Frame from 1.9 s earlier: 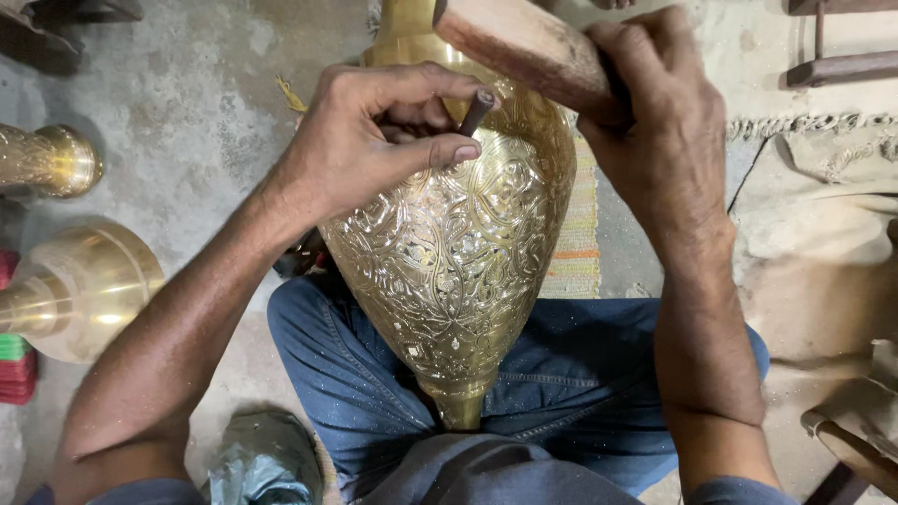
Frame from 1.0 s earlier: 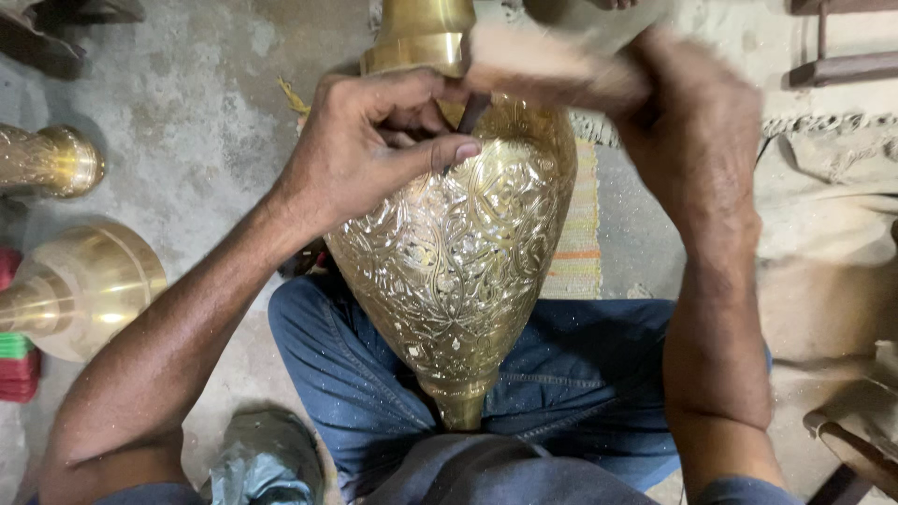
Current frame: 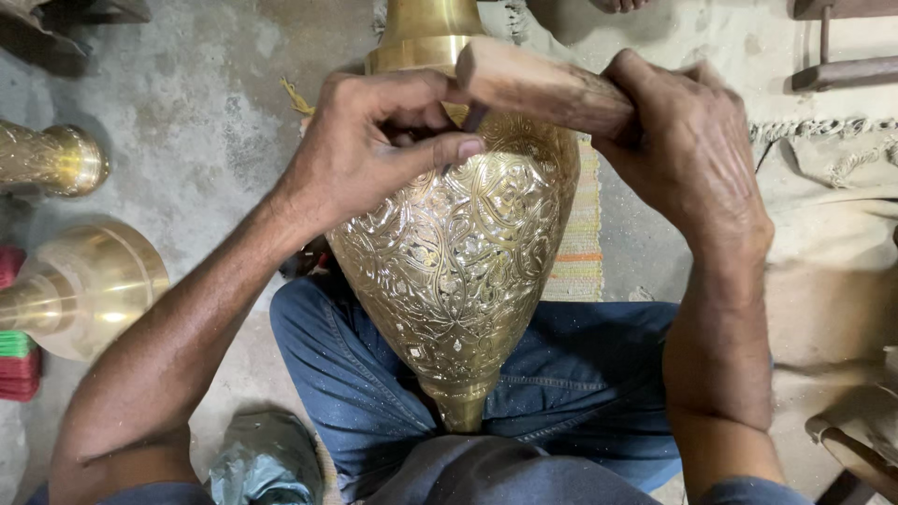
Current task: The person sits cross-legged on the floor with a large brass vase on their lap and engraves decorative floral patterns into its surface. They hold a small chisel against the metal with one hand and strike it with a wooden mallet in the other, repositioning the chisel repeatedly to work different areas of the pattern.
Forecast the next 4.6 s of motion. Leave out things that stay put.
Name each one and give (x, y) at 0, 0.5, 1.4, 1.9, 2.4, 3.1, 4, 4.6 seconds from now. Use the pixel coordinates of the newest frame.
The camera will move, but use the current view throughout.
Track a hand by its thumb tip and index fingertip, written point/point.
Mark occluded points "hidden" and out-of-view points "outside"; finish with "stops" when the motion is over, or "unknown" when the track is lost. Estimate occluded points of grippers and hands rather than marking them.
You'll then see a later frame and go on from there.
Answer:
small metal chisel: (471, 121) (469, 115) (478, 121) (482, 120) (485, 120) (488, 121) (490, 123) hidden
wooden mallet stick: (568, 95) (652, 50) (553, 82) (556, 74) (609, 38) (615, 41) (611, 56) (568, 106)
left hand: (467, 147)/(455, 126) (462, 142)/(462, 98) (469, 148)/(457, 127) (475, 151)/(464, 122) (477, 152)/(483, 98) (475, 153)/(485, 106) (475, 158)/(487, 109) (470, 140)/(472, 101)
right hand: (607, 124)/(624, 97) (656, 85)/(676, 44) (591, 98)/(606, 84) (583, 93)/(614, 79) (579, 96)/(597, 101) (597, 81)/(648, 26) (595, 84)/(627, 29) (611, 122)/(632, 104)

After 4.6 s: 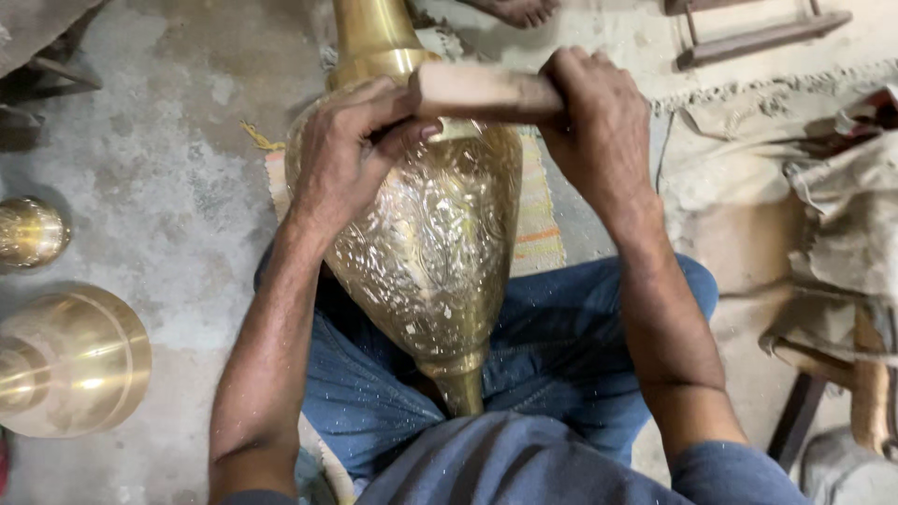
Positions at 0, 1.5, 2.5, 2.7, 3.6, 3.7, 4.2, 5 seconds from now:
large engraved brass vase: (417, 213) (410, 202) stops
small metal chisel: hidden (274, 188) (278, 192) hidden hidden hidden (284, 196) (405, 168)
wooden mallet stick: (505, 95) (557, 88) (536, 92) (522, 83) (564, 107) (555, 112) (545, 89) (511, 143)
left hand: (430, 133)/(426, 101) (279, 191)/(287, 188) (287, 190)/(295, 183) (347, 192)/(358, 187) (310, 186)/(324, 173) (317, 189)/(333, 176) (292, 188)/(297, 184) (408, 182)/(398, 153)
right hand: (543, 105)/(555, 83) (525, 84)/(508, 88) (517, 126)/(514, 101) (508, 121)/(519, 115) (526, 117)/(522, 100) (519, 124)/(519, 102) (518, 104)/(520, 107) (538, 174)/(553, 150)

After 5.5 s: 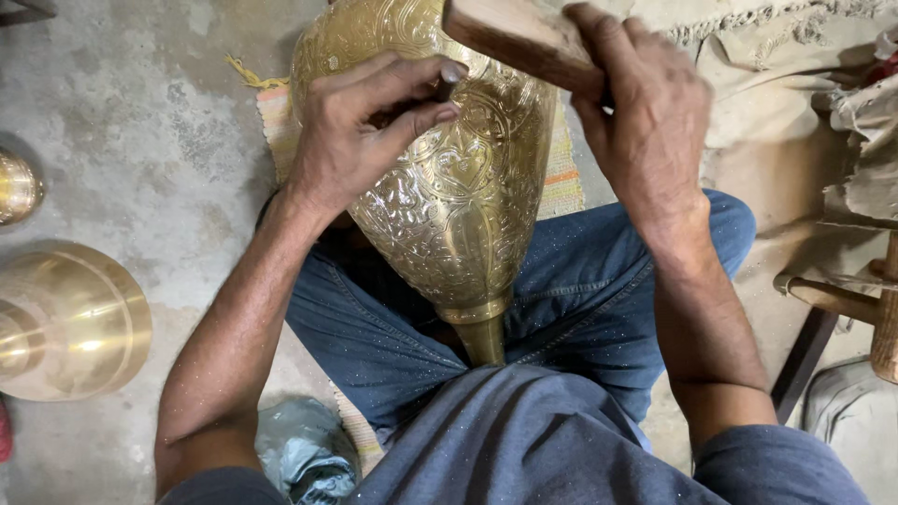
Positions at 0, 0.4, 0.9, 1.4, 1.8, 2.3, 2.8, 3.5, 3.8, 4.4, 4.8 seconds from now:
wooden mallet stick: (544, 48) (603, 34) (550, 64) (584, 46) (566, 51) (659, 44) (615, 55) (543, 56) (551, 44) (551, 49) (614, 51)
left hand: (444, 116)/(443, 74) (448, 121)/(454, 78) (446, 114)/(448, 83) (449, 95)/(448, 58) (456, 106)/(453, 65) (452, 115)/(458, 68) (444, 112)/(446, 71) (447, 111)/(436, 81) (439, 112)/(441, 79) (451, 118)/(454, 74) (450, 117)/(452, 74)
right hand: (581, 86)/(589, 26) (596, 61)/(613, 41) (609, 60)/(613, 46) (619, 80)/(636, 21) (597, 83)/(615, 31) (611, 54)/(659, 10) (606, 68)/(621, 38) (598, 81)/(605, 36) (603, 81)/(608, 31) (602, 77)/(616, 30) (580, 64)/(621, 50)

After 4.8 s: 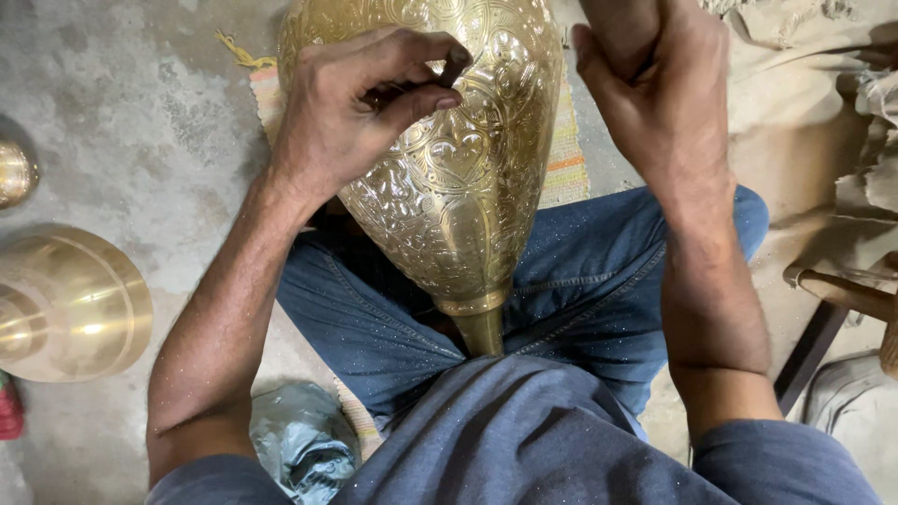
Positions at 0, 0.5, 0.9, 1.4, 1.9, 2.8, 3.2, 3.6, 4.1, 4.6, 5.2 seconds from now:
wooden mallet stick: (624, 31) (548, 32) (620, 27) (544, 44) (606, 28) (637, 34) (551, 45) (552, 41) (603, 34) (538, 37) (546, 26)
left hand: (446, 103)/(449, 56) (446, 96)/(447, 56) (443, 92)/(442, 66) (447, 94)/(439, 55) (434, 89)/(444, 47) (453, 100)/(459, 47) (451, 103)/(458, 54) (453, 97)/(443, 69) (441, 96)/(444, 62) (447, 93)/(426, 71) (438, 93)/(438, 56)
right hand: (587, 45)/(631, 30) (606, 61)/(617, 24) (590, 38)/outside (604, 58)/(610, 20) (607, 54)/(620, 5) (603, 47)/(638, 31) (593, 53)/(630, 38) (594, 49)/(622, 17) (601, 47)/(618, 4) (599, 66)/(608, 8) (602, 61)/(608, 7)

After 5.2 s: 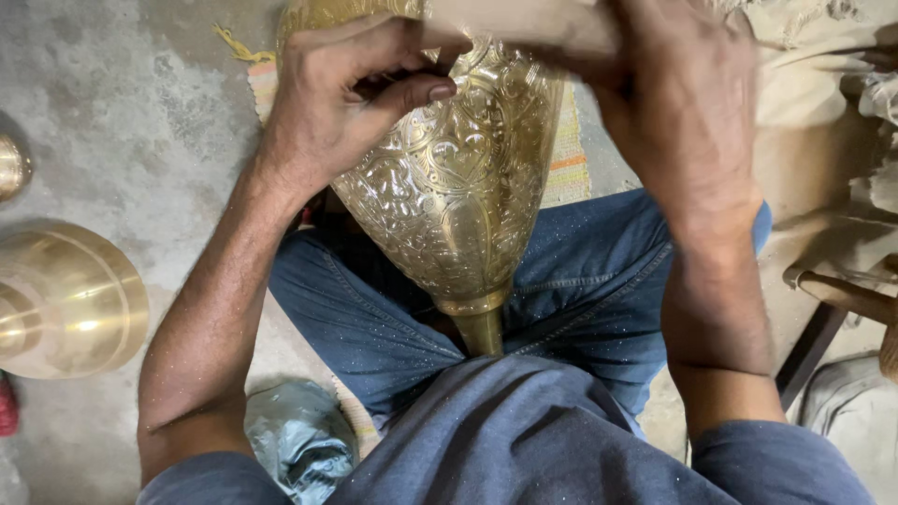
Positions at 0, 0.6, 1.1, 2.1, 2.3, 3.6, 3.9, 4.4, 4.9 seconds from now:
wooden mallet stick: (550, 25) (544, 32) (540, 25) (548, 40) (571, 24) (542, 33) (630, 29) (542, 34) (602, 24)
left hand: (439, 92)/(440, 55) (449, 83)/(437, 49) (448, 83)/(435, 42) (455, 94)/(436, 74) (453, 92)/(436, 62) (450, 87)/(434, 59) (440, 82)/(441, 43) (445, 87)/(433, 57) (448, 86)/(449, 48)
right hand: (607, 62)/(614, 7) (604, 65)/(617, 18) (595, 56)/(607, 14) (592, 51)/(621, 29) (603, 56)/(626, 30) (592, 51)/(626, 19) (585, 50)/(632, 27) (603, 49)/(626, 19) (610, 43)/outside

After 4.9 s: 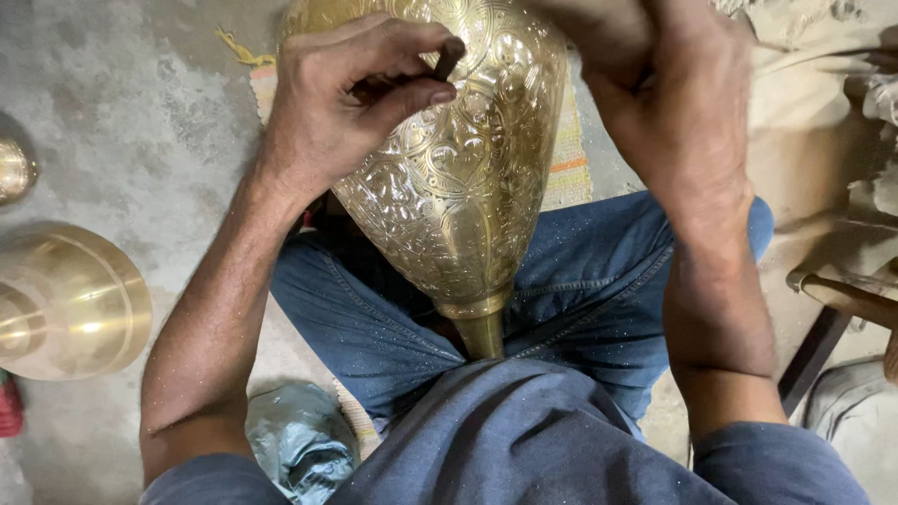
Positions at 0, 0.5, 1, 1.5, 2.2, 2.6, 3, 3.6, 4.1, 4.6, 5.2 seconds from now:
small metal chisel: (445, 65) (456, 64) (450, 64) (454, 58) (452, 59) (453, 69) (446, 76) (235, 95) (265, 128) (284, 149) (362, 122)
wooden mallet stick: (600, 28) (581, 22) (555, 36) (643, 34) (617, 29) (626, 36) (600, 27) (572, 58) (583, 53) (570, 60) (565, 56)
left hand: (447, 90)/(447, 52) (444, 93)/(449, 44) (454, 91)/(439, 63) (444, 90)/(444, 54) (444, 87)/(446, 41) (442, 95)/(427, 75) (434, 100)/(439, 62) (256, 96)/(223, 69) (323, 145)/(352, 126) (291, 143)/(294, 147) (373, 126)/(355, 104)
right hand: (609, 47)/outside (617, 55)/(624, 18) (609, 61)/(628, 28) (611, 47)/(653, 19) (576, 65)/(615, 64) (582, 50)/(622, 20) (595, 61)/outside (600, 71)/(610, 50) (556, 55)/(554, 30) (564, 35)/(547, 47) (580, 89)/(594, 58)

